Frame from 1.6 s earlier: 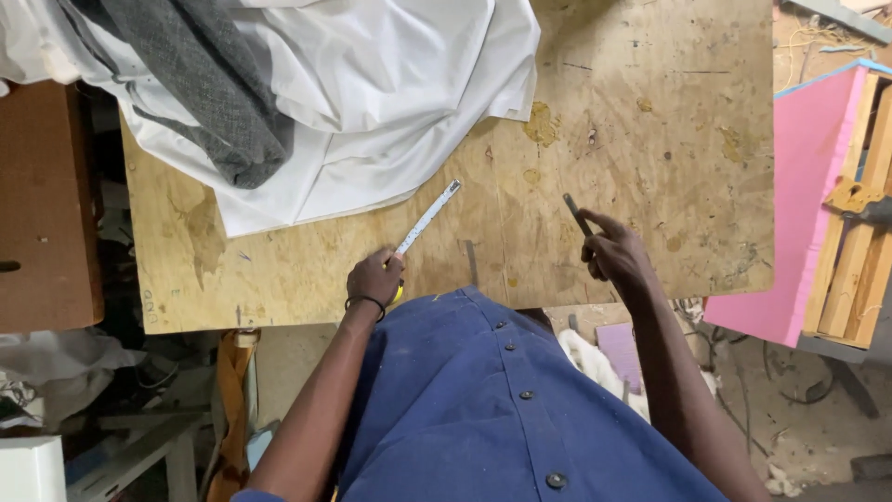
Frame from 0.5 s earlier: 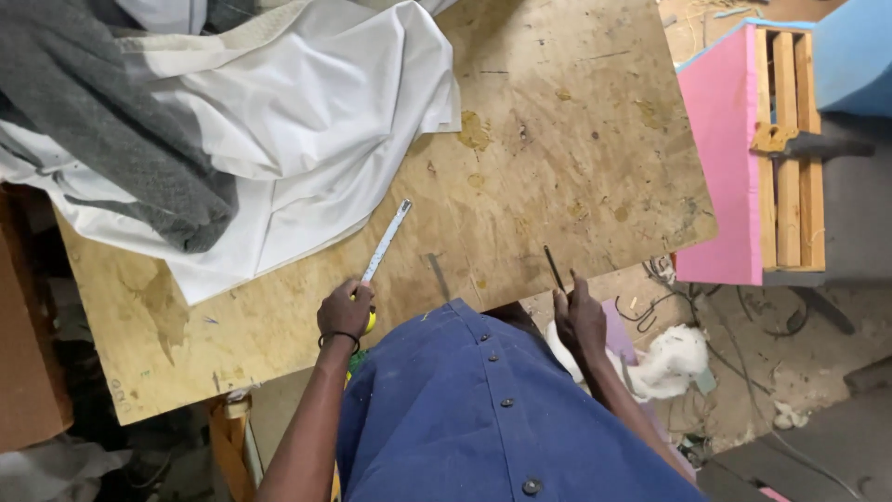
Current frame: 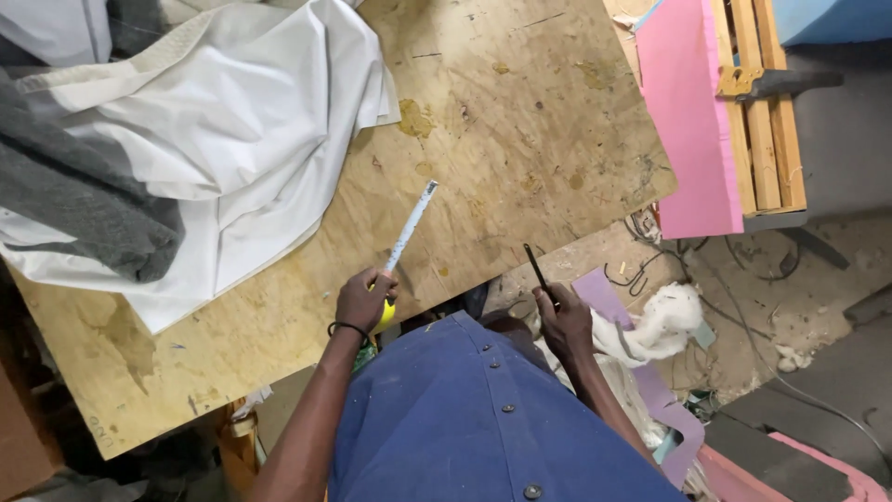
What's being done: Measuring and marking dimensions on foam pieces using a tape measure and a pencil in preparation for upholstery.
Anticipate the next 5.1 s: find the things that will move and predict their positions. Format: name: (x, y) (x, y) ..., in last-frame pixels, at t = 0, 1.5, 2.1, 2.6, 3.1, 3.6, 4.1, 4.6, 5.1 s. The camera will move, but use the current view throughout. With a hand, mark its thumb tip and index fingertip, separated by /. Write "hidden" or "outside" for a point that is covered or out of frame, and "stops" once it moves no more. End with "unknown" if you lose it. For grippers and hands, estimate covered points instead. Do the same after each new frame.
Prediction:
yellow tape measure: (382, 310) (777, 333) outside outside outside outside outside outside outside
thin metal hacksaw blade: (544, 283) outside outside outside outside outside outside outside outside
left hand: (392, 277)/(397, 286) (823, 342)/(803, 341) outside outside outside outside outside outside outside
right hand: (537, 289)/(537, 292) outside outside outside outside outside outside outside outside

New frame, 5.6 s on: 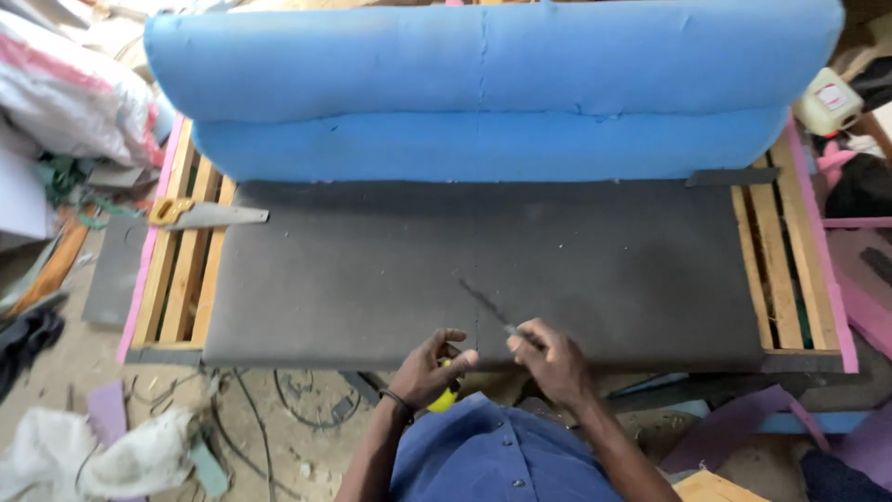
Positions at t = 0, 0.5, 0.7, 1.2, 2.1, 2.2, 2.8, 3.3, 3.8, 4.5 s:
yellow tape measure: (445, 396) (478, 333) (501, 315) (485, 295) (529, 248) (528, 241) (527, 235) (521, 241) (506, 232) (493, 199)
thin metal hacksaw blade: (519, 332) (515, 296) (549, 275) (785, 237) (658, 238) (676, 232) (726, 213) (582, 292) (601, 250) (558, 270)
dark grey foam strip: (732, 177) (732, 177) (732, 177) (732, 177) (732, 177) (732, 177) (749, 178) (725, 320) stops
left hand: (479, 358)/(465, 341) (517, 329)/(505, 269) (539, 306)/(527, 257) (501, 277)/(496, 287) (546, 231)/(541, 245) (544, 234)/(537, 232) (540, 230)/(532, 239) (539, 227)/(529, 237) (514, 220)/(512, 223) (509, 191)/(503, 201)
right hand: (508, 342)/(512, 337) (495, 324)/(491, 317) (522, 294)/(529, 292) (784, 211)/(787, 208) (655, 224)/(643, 235) (676, 206)/(677, 220) (733, 208)/(733, 211) (573, 282)/(572, 286) (605, 234)/(590, 243) (550, 261)/(541, 269)

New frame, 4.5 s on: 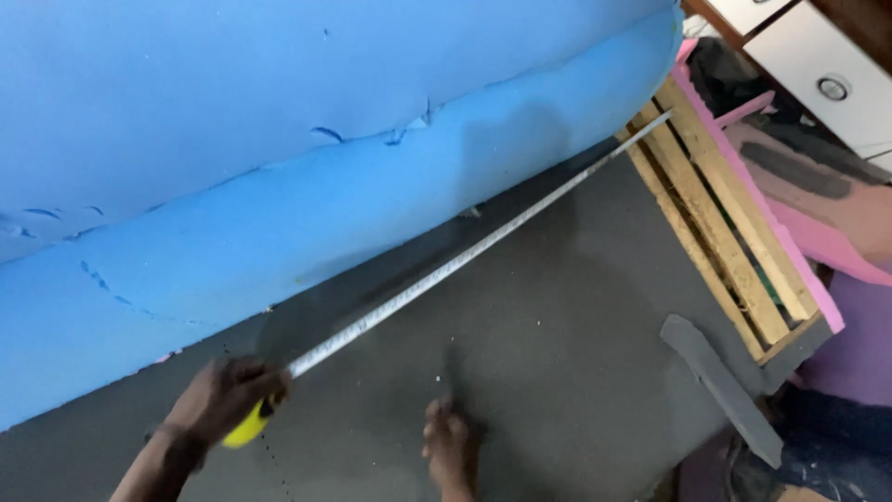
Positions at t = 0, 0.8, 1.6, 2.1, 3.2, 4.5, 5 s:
yellow tape measure: (251, 420) (265, 369) (277, 314) (146, 391) (169, 361) (159, 358) (31, 341)
thin metal hacksaw blade: (452, 404) (421, 427) (421, 420) (445, 413) (355, 418) (283, 386) (286, 376)
left hand: (284, 373)/(279, 403) (305, 328)/(303, 354) (300, 288)/(298, 307) (173, 376)/(162, 371) (178, 344)/(169, 353) (168, 344)/(153, 337) (68, 310)/(42, 326)
right hand: (433, 403)/(426, 410) (400, 437)/(425, 450) (406, 436)/(427, 453) (423, 426)/(447, 443) (343, 433)/(361, 413) (248, 339)/(241, 339) (253, 334)/(243, 336)

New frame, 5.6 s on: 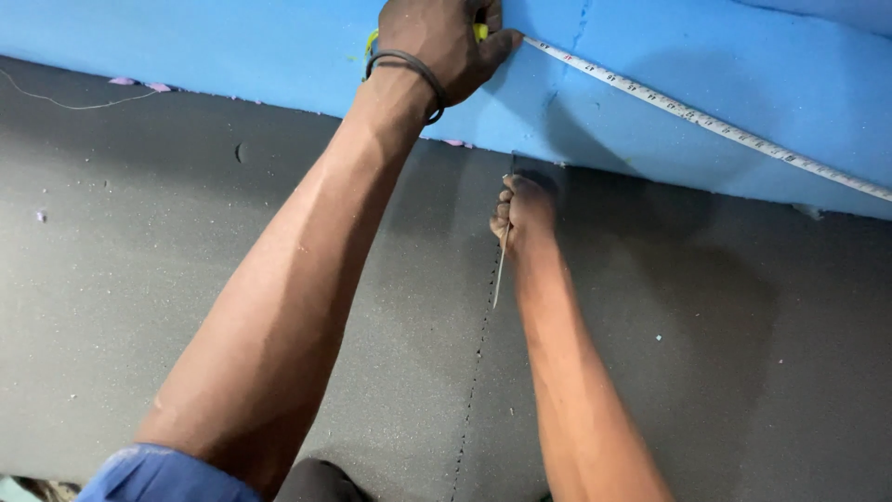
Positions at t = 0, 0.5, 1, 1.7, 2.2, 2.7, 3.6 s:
thin metal hacksaw blade: (505, 233) (518, 230) (513, 233) (519, 237) (518, 250) (505, 230) (518, 289)
right hand: (508, 186)/(512, 183) (521, 171)/(517, 168) (517, 178)/(510, 177) (523, 173)/(515, 169) (513, 193)/(508, 189) (508, 187)/(507, 182) (529, 196)/(521, 196)

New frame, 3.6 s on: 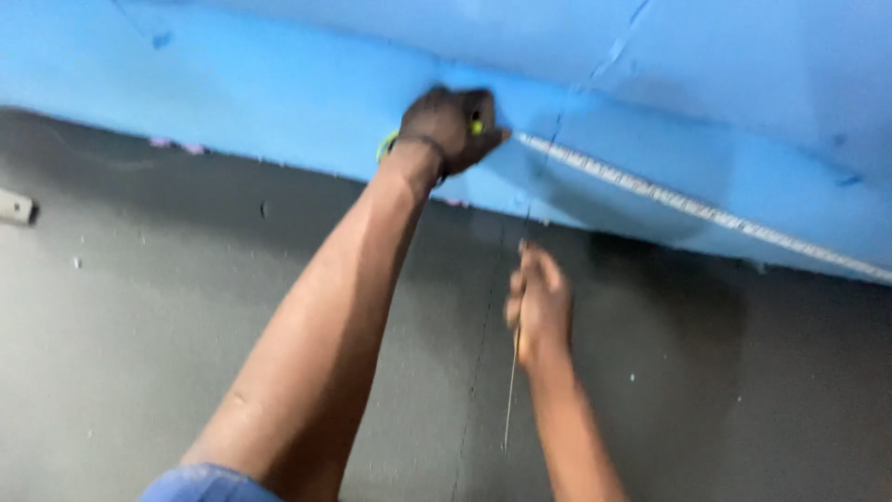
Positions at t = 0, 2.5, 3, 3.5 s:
yellow tape measure: (475, 125) outside outside outside
left hand: (506, 133)/(479, 131) outside outside outside
right hand: (527, 255)/(518, 253) outside unknown

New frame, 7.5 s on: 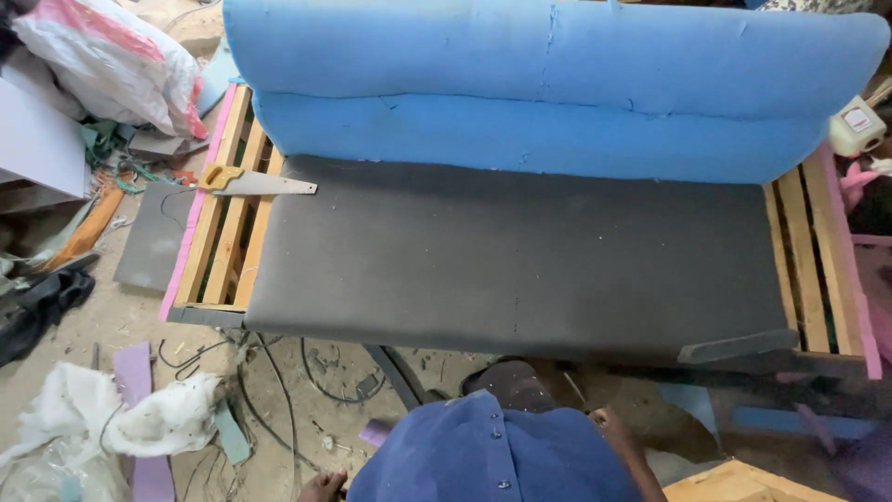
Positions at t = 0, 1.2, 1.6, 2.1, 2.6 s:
yellow tape measure: hidden (395, 146) (417, 142) (562, 104) (643, 109)
thin metal hacksaw blade: (583, 400) (717, 152) (678, 130) (672, 111) (667, 94)
left hand: (355, 453)/(346, 477) (408, 121)/(402, 135) (428, 114)/(424, 124) (590, 73)/(570, 71) (679, 86)/(654, 81)
right hand: (582, 411)/(589, 413) (706, 158)/(710, 165) (668, 115)/(667, 131) (581, 81)/(565, 91) (651, 102)/(642, 109)

